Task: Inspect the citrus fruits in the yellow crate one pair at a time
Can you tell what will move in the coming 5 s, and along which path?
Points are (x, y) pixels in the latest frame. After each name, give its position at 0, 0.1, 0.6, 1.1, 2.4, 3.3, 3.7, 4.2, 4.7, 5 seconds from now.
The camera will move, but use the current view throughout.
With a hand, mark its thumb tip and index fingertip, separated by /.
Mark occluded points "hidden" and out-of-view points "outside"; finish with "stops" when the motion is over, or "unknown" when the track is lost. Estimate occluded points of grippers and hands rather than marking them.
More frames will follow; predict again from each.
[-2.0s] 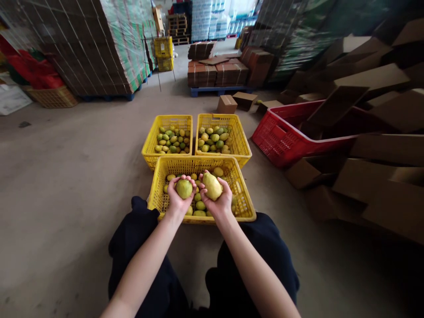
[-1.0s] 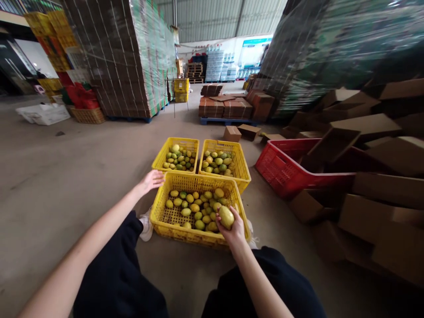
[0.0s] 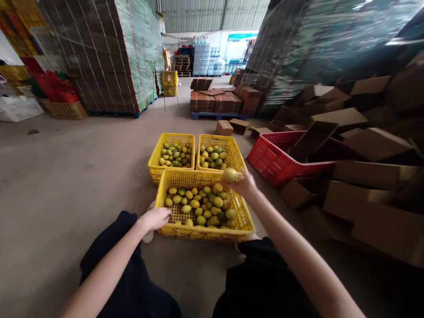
elongated pale yellow citrus: (231, 176) (235, 151) hidden hidden hidden hidden hidden hidden hidden hidden
striped yellow-green citrus: (168, 202) (168, 202) (168, 202) hidden (164, 194) (159, 205) (163, 204) (163, 205) (166, 205) (167, 204)
left hand: (170, 219)/(173, 221) (171, 219)/(173, 221) (172, 228)/(172, 227) (180, 205)/(181, 198) (163, 185)/(167, 182) (158, 188)/(161, 185) (162, 189)/(165, 185) stops
right hand: (238, 171)/(234, 172) (250, 160)/(245, 161) (232, 198)/(228, 195) (234, 203)/(231, 199) (211, 204)/(210, 204) (192, 232)/(185, 228) (196, 232)/(189, 221) (204, 234)/(196, 230) (198, 233)/(194, 229) (195, 232)/(189, 224)

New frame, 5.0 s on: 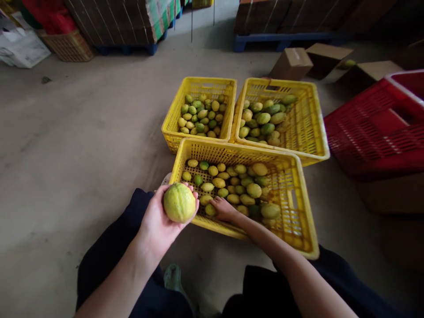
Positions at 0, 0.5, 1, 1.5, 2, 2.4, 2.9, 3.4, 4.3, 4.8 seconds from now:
striped yellow-green citrus: (179, 203) (188, 194) (239, 245) (258, 267) (238, 216) (236, 215) (221, 202) (222, 206) (216, 203) (202, 194)
large yellow-green citrus: hidden (233, 176) (286, 243) (312, 277) (263, 231) (265, 231) (270, 222) (265, 220) (261, 220) (259, 221)
left hand: (174, 187)/(181, 182) (182, 177)/(186, 177) (227, 215)/(254, 231) (233, 229)/(275, 251) (229, 197)/(245, 191) (226, 192)/(241, 191) (217, 197)/(228, 187) (216, 195)/(228, 189) (207, 189)/(216, 183) (192, 177)/(206, 180)
right hand: (216, 216)/(209, 206) (236, 181)/(233, 163) (262, 262)/(277, 212) (275, 305)/(304, 240) (270, 215)/(259, 205) (272, 214)/(264, 208) (280, 206)/(268, 209) (273, 208)/(265, 207) (271, 204)/(259, 206) (271, 203)/(258, 207)

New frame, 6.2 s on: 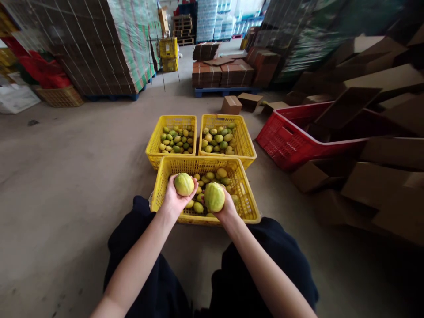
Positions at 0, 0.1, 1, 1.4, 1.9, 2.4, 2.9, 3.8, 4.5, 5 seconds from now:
striped yellow-green citrus: (184, 184) (182, 184) (172, 183) (165, 182) (167, 179) (176, 182) (180, 178) (182, 173) stops
large yellow-green citrus: (213, 197) (213, 197) (221, 192) (220, 195) (207, 184) (203, 185) (209, 183) (207, 175) (210, 175) (210, 174)
left hand: (178, 174)/(183, 174) (176, 172)/(180, 174) (162, 175)/(170, 173) (159, 175)/(166, 171) (160, 170)/(165, 170) (172, 171)/(174, 173) (176, 171)/(189, 172) (188, 174)/(181, 162) (193, 183)/(183, 161) (192, 184)/(182, 162)

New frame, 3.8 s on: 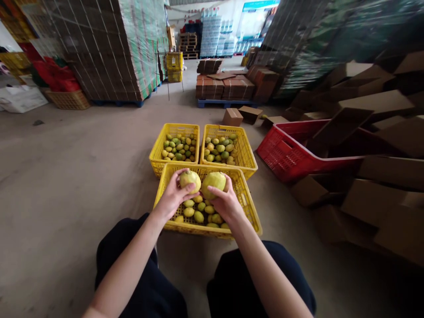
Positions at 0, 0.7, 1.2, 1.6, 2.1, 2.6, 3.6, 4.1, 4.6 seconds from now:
striped yellow-green citrus: (189, 182) (189, 182) (189, 181) (187, 180) (185, 186) (187, 184) (184, 196) (186, 201) (179, 189)
large yellow-green citrus: (213, 185) (217, 185) (217, 184) (217, 183) (209, 189) (212, 187) (217, 196) (218, 199) (212, 187)
left hand: (196, 183)/(189, 170) (200, 193)/(191, 170) (199, 193)/(190, 171) (197, 186)/(187, 171) (180, 175)/(192, 182) (183, 175)/(194, 179) (180, 179)/(183, 182) (184, 182)/(185, 188) (174, 180)/(178, 178)
right hand: (209, 187)/(220, 176) (204, 189)/(219, 175) (205, 188)/(219, 175) (206, 187)/(219, 175) (213, 180)/(202, 180) (216, 178)/(209, 182) (220, 181)/(211, 183) (218, 183)/(212, 186) (220, 179)/(213, 177)

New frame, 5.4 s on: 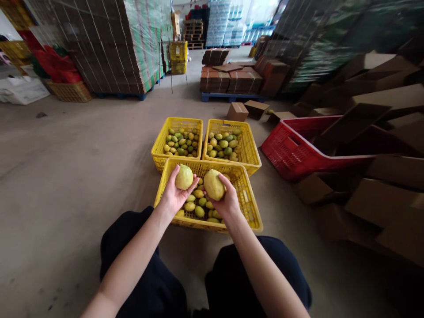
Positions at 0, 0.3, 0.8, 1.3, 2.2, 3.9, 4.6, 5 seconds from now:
left hand: (178, 165)/(182, 168) (178, 166)/(192, 171) (186, 168)/(189, 171) (180, 169)/(189, 170) (183, 175)/(191, 173) (182, 170)/(189, 172) (182, 175)/(191, 175) (178, 175)/(186, 173)
right hand: (217, 175)/(215, 174) (221, 175)/(213, 176) (217, 173)/(212, 175) (218, 178)/(212, 178) (217, 174)/(212, 176) (217, 180)/(213, 179) (222, 184)/(217, 180) (223, 184)/(220, 179)

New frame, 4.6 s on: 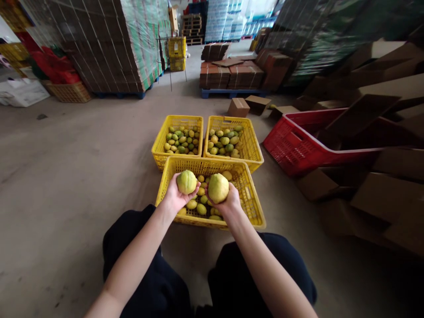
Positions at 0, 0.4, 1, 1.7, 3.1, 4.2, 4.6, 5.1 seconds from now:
striped yellow-green citrus: (186, 182) (185, 181) (190, 189) hidden (196, 181) stops
large yellow-green citrus: (218, 188) (221, 186) (213, 194) (208, 192) (215, 180) (218, 178) stops
right hand: (223, 182)/(218, 177) (224, 181)/(222, 177) (220, 185)/(209, 184) (218, 180)/(207, 183) (219, 170)/(211, 175) (209, 192)/(216, 166) (208, 189)/(216, 166) (208, 187)/(217, 167)

